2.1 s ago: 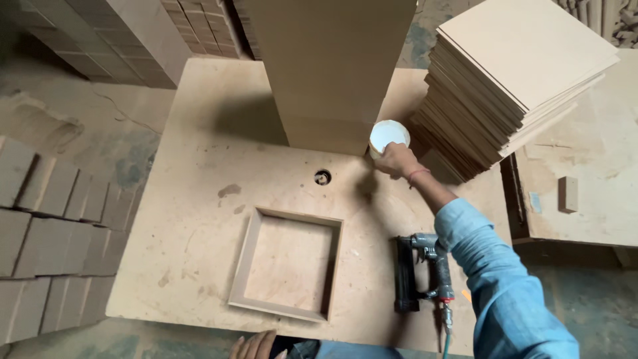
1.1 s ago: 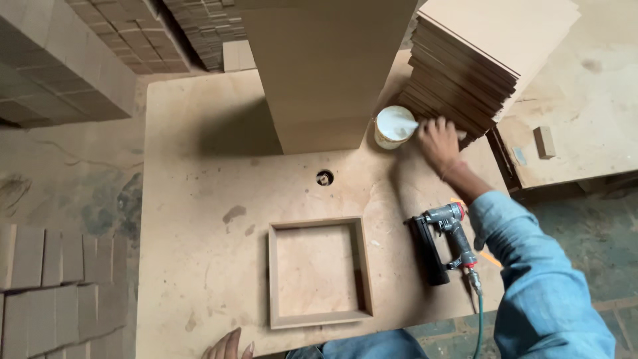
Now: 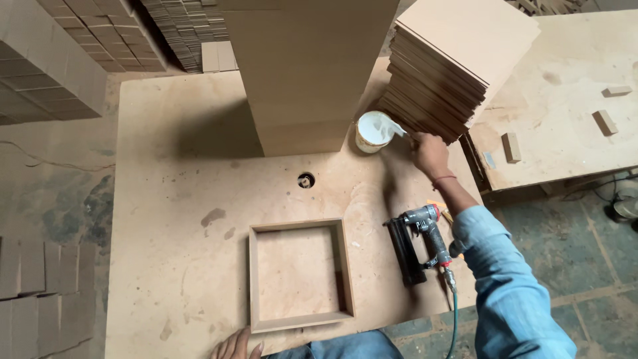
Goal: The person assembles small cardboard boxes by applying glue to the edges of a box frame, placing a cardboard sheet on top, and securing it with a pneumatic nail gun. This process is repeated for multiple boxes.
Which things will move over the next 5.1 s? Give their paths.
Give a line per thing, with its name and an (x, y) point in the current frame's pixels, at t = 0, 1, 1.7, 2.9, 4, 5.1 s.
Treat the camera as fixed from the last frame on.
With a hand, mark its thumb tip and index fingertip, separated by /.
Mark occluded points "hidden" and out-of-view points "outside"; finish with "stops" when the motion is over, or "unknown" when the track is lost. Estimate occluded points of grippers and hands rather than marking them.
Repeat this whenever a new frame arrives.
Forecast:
wooden glue spreader stick: (405, 136) (414, 159) (407, 176) (385, 297) outside (324, 333)
left hand: (273, 326)/(256, 303) (276, 326)/(251, 307) (290, 358)/(260, 330) outside/(260, 350) outside/(181, 353) (219, 324)/(216, 316)
right hand: (411, 137)/(406, 132) (417, 164)/(411, 164) (407, 180)/(399, 177) (407, 300)/(379, 288) outside/(278, 358) (320, 341)/(327, 322)

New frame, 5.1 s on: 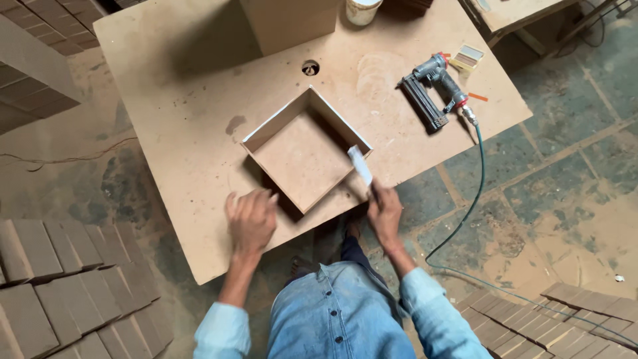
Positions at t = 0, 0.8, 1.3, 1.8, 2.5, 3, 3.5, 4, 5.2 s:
wooden glue spreader stick: (368, 179) (367, 207) (369, 192) (340, 208) (311, 225) (370, 195) (314, 218) outside outside
square box frame: (307, 150) (314, 147) (327, 143) (327, 143) (327, 143) (327, 143) (327, 143) (327, 148) (335, 137)
square cardboard sheet: outside outside outside outside outside outside outside outside (400, 56)
left hand: (275, 192)/(269, 187) (310, 194)/(307, 159) (286, 199)/(270, 185) (256, 226)/(246, 214) (260, 232)/(253, 220) (269, 227)/(262, 215) (278, 220)/(266, 202) (322, 188)/(281, 173) (346, 179)/(311, 150)
right hand: (365, 188)/(368, 170) (366, 213)/(372, 196) (369, 212)/(370, 178) (341, 233)/(339, 198) (309, 227)/(306, 230) (391, 211)/(377, 189) (335, 231)/(320, 210) outside (464, 63)/(465, 61)

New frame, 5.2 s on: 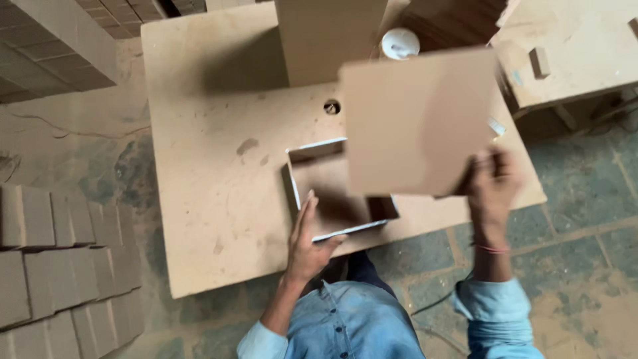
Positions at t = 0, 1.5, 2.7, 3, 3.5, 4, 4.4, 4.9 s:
square cardboard sheet: (419, 124) (347, 184) (349, 184) (348, 184) (343, 186) stops
pneumatic nail gun: (448, 158) (448, 158) (451, 155) (455, 162) (441, 234) (435, 239) (432, 240) (405, 247)
left hand: (340, 232)/(312, 196) (333, 232)/(309, 211) (333, 233)/(310, 216) (331, 235)/(311, 218) stops
right hand: (480, 147)/(482, 145) (397, 216)/(397, 202) (453, 159)/(472, 147) (457, 169)/(461, 163) (441, 253)/(441, 242) (430, 259)/(433, 244) (426, 262)/(431, 249) (401, 268)/(404, 253)

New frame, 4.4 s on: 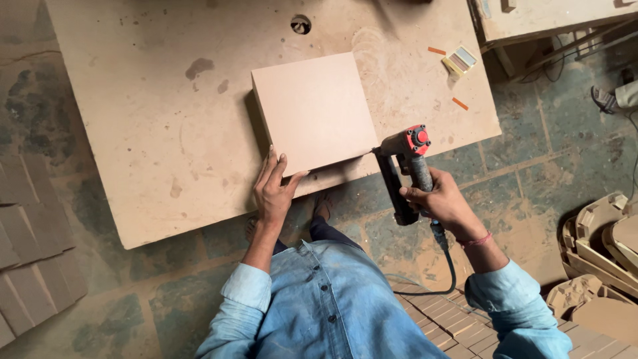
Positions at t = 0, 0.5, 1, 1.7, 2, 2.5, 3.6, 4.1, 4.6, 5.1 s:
square box frame: (312, 118) (312, 117) (311, 118) (309, 117) (310, 118) (314, 116) (325, 105) (324, 105) (322, 105) (318, 103)
square cardboard sheet: (314, 114) (315, 114) (314, 114) (311, 114) (312, 115) (316, 114) (327, 102) (326, 102) stops
pneumatic nail gun: (407, 170) (378, 177) (342, 186) (311, 195) (321, 199) (356, 188) (407, 168) (378, 171) (358, 174) (317, 176)
left hand: (306, 169)/(285, 152) (301, 170)/(285, 152) (288, 173)/(287, 151) (272, 194)/(285, 157) (272, 192)/(285, 158) (257, 103)/(274, 51) (294, 156)/(293, 137) (293, 154)/(292, 137) (290, 154)/(290, 141) (278, 154)/(289, 140)
right hand: (401, 191)/(405, 179) (377, 198)/(379, 184) (350, 207)/(351, 193) (325, 217)/(324, 200) (332, 220)/(335, 209) (358, 206)/(364, 204) (403, 192)/(404, 178) (377, 197)/(378, 183) (360, 199)/(363, 186) (325, 201)/(326, 180)

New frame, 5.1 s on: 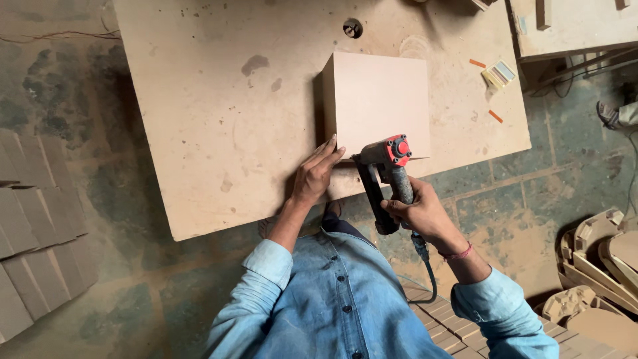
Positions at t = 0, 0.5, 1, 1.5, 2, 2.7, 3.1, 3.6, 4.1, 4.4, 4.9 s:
pneumatic nail gun: (386, 179) (407, 192) (469, 159) (443, 198) (439, 202) (401, 195) (371, 186) (409, 192) (405, 194) (412, 205) (444, 166)
left hand: (332, 154)/(346, 142) (356, 100)/(356, 78) (350, 151)/(345, 122) (340, 162)/(341, 143) (340, 162)/(340, 145) (331, 158)/(338, 145) (321, 162)/(336, 147) (331, 167)/(338, 148) (344, 160)/(339, 147) (349, 145)/(341, 134) (345, 114)/(344, 78)
right hand: (383, 203)/(382, 183) (399, 209)/(407, 209) (457, 174)/(459, 162) (436, 218)/(435, 202) (429, 221)/(438, 219) (394, 216)/(399, 207) (365, 208)/(368, 195) (401, 213)/(405, 205) (399, 216)/(401, 196) (406, 227)/(407, 210) (429, 178)/(435, 180)

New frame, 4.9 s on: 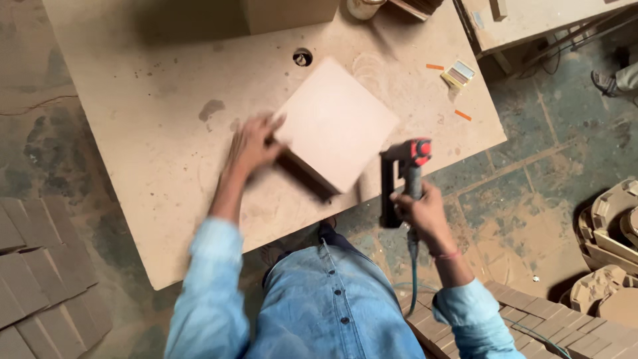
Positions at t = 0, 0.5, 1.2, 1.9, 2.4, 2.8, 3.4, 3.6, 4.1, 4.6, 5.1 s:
wooden glue spreader stick: (409, 9) (409, 9) (409, 9) (409, 9) (409, 9) (409, 9) (409, 9) (409, 9) (409, 9) outside outside
square box frame: (334, 128) (332, 146) (333, 146) (332, 145) (332, 144) (332, 147) (335, 145) (336, 147) (320, 109) (322, 128) (324, 131)
square cardboard sheet: (336, 124) (333, 143) (335, 143) (334, 142) (334, 141) (333, 144) (335, 142) (335, 144) (322, 115) (317, 132) (320, 134)
pneumatic nail gun: (405, 179) (408, 215) (379, 213) (354, 213) (340, 214) (412, 190) (422, 103) stops
left hand: (300, 144)/(293, 110) (308, 197)/(297, 176) (302, 197)/(297, 179) (279, 203)/(296, 182) (275, 206)/(300, 181) (285, 204)/(297, 178) (303, 137)/(287, 127) (308, 93)/(288, 95) (280, 149)/(269, 146) (272, 160)/(266, 161) (287, 163)/(276, 162)
right hand: (393, 193)/(400, 194) (405, 239)/(405, 219) (377, 240)/(376, 217) (349, 241)/(351, 227) (333, 242)/(335, 228) (401, 211)/(407, 203) (436, 97)/(443, 86) (371, 97)/(369, 93) (381, 178)/(374, 142) (403, 1)/outside (410, 3)/outside

